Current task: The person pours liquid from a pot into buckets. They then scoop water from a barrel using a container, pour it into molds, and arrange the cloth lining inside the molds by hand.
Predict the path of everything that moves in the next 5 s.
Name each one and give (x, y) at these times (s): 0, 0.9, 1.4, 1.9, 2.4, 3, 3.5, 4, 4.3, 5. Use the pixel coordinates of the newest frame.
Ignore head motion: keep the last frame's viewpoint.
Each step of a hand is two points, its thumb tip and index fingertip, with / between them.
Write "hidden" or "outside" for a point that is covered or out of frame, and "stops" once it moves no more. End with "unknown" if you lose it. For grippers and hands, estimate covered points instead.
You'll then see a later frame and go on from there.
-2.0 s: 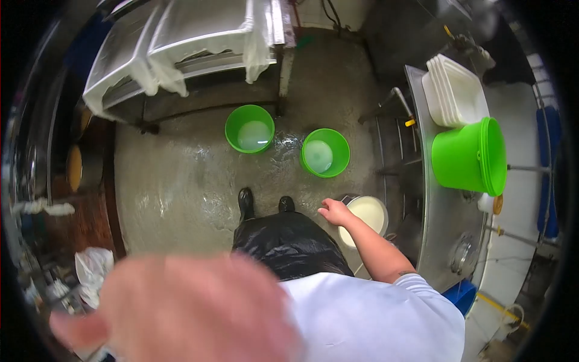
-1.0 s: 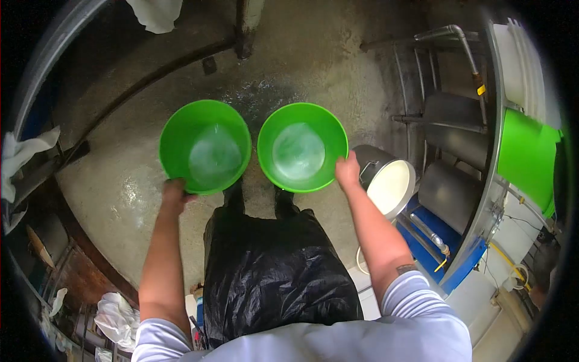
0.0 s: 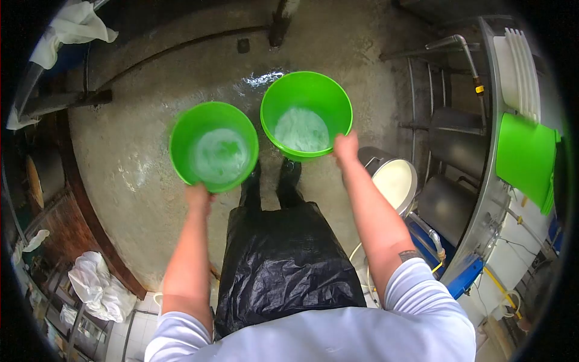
green plastic bucket: (214, 147) (221, 117) stops
green plastic bucket: (306, 115) (298, 103) stops
large metal pot: (389, 185) (389, 185) (389, 185) (382, 186) (366, 187) (316, 192) (303, 200) (293, 189) (294, 183) (297, 178)
left hand: (196, 178)/(199, 176) (232, 157)/(236, 159) (317, 175)/(307, 172) (378, 152)/(365, 156) (345, 163)/(338, 171) (279, 168)/(279, 174) (247, 186)/(246, 190) (234, 181)/(240, 182) (236, 172)/(242, 175) (237, 167)/(245, 173)
right hand: (339, 132)/(343, 131) (323, 162)/(326, 160) (369, 220)/(363, 221) (408, 201)/(400, 196) (400, 187)/(390, 185) (356, 187)/(348, 187) (355, 197)/(345, 197) (349, 184)/(341, 182) (350, 176)/(342, 175) (351, 169)/(344, 167)

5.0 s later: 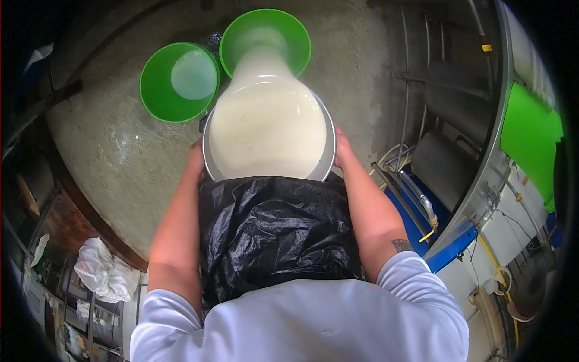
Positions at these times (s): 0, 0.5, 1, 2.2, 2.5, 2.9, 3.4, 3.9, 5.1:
left hand: (201, 132)/(212, 137) (201, 132)/(211, 137) (203, 130)/(215, 136) (207, 129)/(212, 140) (208, 127)/(213, 138) stops

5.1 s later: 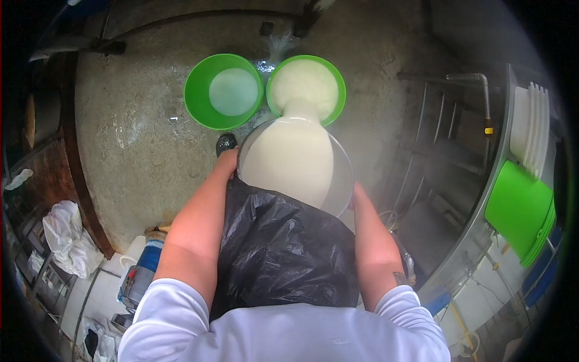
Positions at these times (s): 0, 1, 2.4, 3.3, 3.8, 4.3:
large metal pot: (295, 167) (266, 151) (271, 153) (271, 149) (274, 147) (280, 145)
left hand: (239, 143)/(239, 154) (211, 165)/(215, 168) (216, 158)/(224, 164) (217, 154)/(226, 161) (218, 152)/(227, 159) (220, 152)/(228, 157)
right hand: (344, 175)/(334, 178) (316, 126)/(312, 133) (319, 128)/(321, 136) (319, 125)/(325, 127) (325, 120)/(331, 126) (334, 117)/(339, 120)

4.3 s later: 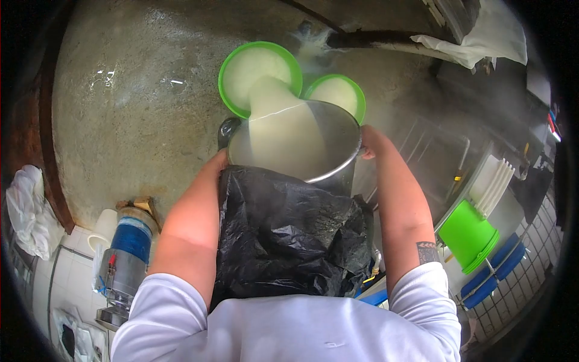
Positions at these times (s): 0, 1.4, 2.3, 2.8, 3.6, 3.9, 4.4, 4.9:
large metal pot: (295, 147) (306, 144) (309, 138) (295, 185) (349, 192) stops
left hand: (243, 143)/(247, 149) (249, 148)/(249, 146) (248, 142)/(254, 146) (288, 150)/(274, 148) (318, 315)/(310, 309) (345, 354)/(341, 344) outside outside
right hand: (352, 138)/(355, 141) (365, 130)/(367, 135) (373, 105)/(373, 115) (319, 218)/(319, 211) (316, 284)/(315, 273) (316, 293)/(309, 290) (337, 308)/(333, 307) (304, 311)/(291, 310)

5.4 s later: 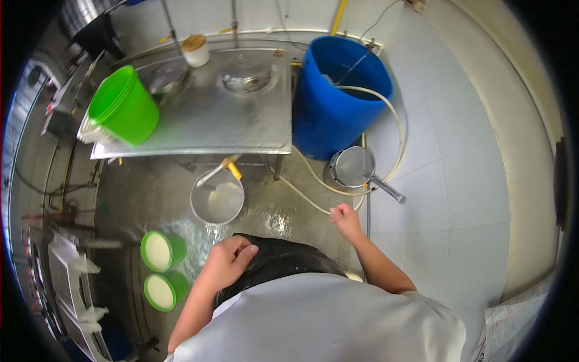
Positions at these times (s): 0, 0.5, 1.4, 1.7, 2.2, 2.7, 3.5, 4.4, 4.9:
white plastic jug scoop: (327, 81) (327, 81) (324, 88) (329, 86) (349, 54) (301, 140) (280, 98) (351, 93) (333, 97)
left hand: (255, 247)/(249, 248) (281, 128)/(275, 133) (297, 107)/(294, 114) (294, 100)/(292, 107) (279, 115)/(271, 118) (261, 152)/(252, 157) (231, 142)/(234, 136) (290, 105)/(289, 111) (293, 111)/(292, 117)
right hand: (333, 208)/(336, 212) (339, 161)/(340, 163) (324, 87)/(331, 84) (327, 82)/(331, 83) (356, 42)/(358, 42) (282, 124)/(265, 114) (256, 120)/(231, 125) (339, 99)/(340, 96) (322, 99)/(325, 95)

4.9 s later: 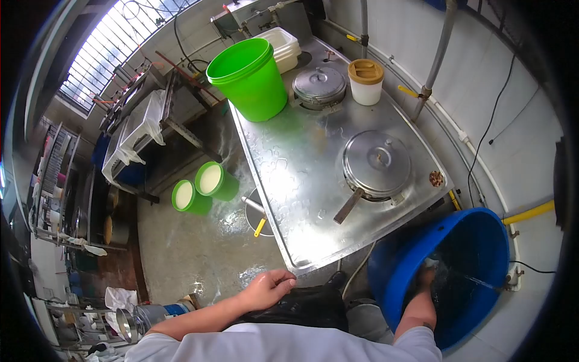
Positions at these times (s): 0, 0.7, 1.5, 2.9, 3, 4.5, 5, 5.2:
white plastic jug scoop: (434, 270) (356, 359) (204, 264) (429, 276) (431, 270) (142, 293) (139, 244) (122, 218)
left hand: (292, 281)/(293, 280) (201, 298)/(207, 299) (156, 297)/(163, 297) (282, 284)/(282, 287) (279, 287)/(280, 288) (126, 305)/(130, 304) (107, 275)/(109, 274) (94, 256)/(97, 255)
right hand: (421, 261)/(431, 260) (373, 361)/(393, 353) (183, 246)/(189, 242) (418, 269)/(423, 269) (422, 266)/(426, 266) (141, 295)/(147, 288) (133, 224)/(134, 227) (119, 199)/(119, 201)

